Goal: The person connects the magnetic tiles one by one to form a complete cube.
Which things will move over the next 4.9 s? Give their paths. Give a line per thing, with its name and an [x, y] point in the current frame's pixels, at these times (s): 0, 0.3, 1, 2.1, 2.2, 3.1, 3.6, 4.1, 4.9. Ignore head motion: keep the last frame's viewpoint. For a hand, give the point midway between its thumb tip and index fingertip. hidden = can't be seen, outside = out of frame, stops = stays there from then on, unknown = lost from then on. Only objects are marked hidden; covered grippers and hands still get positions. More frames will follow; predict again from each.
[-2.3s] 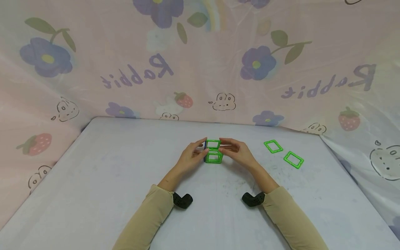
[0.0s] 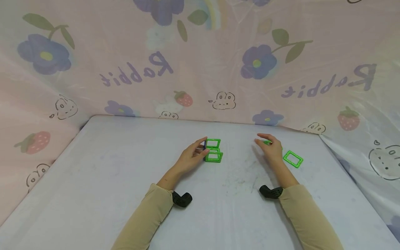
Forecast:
green square magnetic tile: [271, 144] [271, 144] [271, 144] [268, 143] [268, 143] [263, 140] [259, 139] [255, 139] [244, 141]
right hand: [260, 137] [263, 138] [267, 138] [270, 141] [270, 141] [266, 136] [262, 134] [258, 134] [246, 136]

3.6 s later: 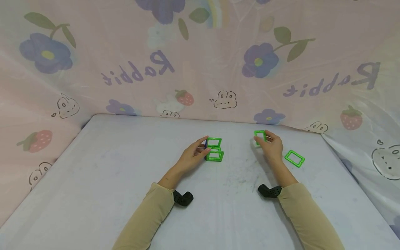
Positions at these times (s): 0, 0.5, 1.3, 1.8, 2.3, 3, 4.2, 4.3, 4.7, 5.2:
green square magnetic tile: [260, 138] [256, 139] [245, 140] [240, 142] [237, 143] [232, 146] [223, 149] stops
right hand: [264, 134] [259, 133] [247, 135] [242, 137] [239, 140] [234, 143] [225, 148] stops

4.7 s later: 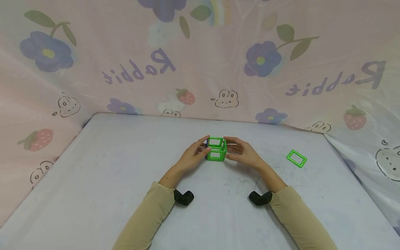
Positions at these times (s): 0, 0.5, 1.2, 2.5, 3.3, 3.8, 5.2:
green square magnetic tile: [297, 158] [297, 158] [297, 158] [297, 158] [297, 158] [296, 157] [288, 155]
right hand: [227, 148] [227, 147] [241, 146] [268, 146] [283, 148] [288, 150] [290, 154]

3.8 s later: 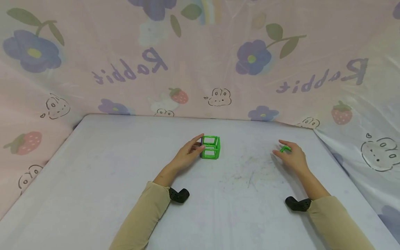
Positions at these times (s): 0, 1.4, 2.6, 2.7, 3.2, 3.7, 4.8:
green square magnetic tile: [287, 152] [280, 151] [269, 148] [268, 148] [263, 146] [258, 145] [246, 142]
right hand: [280, 146] [281, 150] [269, 147] [268, 146] [263, 145] [257, 144] [246, 142]

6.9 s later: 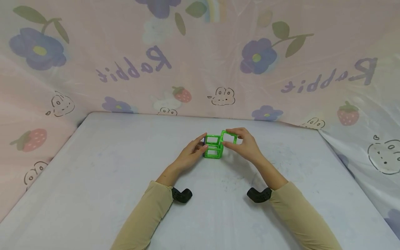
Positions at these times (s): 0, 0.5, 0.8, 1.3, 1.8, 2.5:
green square magnetic tile: [229, 138] [224, 137] [221, 137] [218, 138] [216, 139] [215, 139]
right hand: [227, 137] [222, 136] [219, 137] [217, 138] [215, 138] [213, 138]

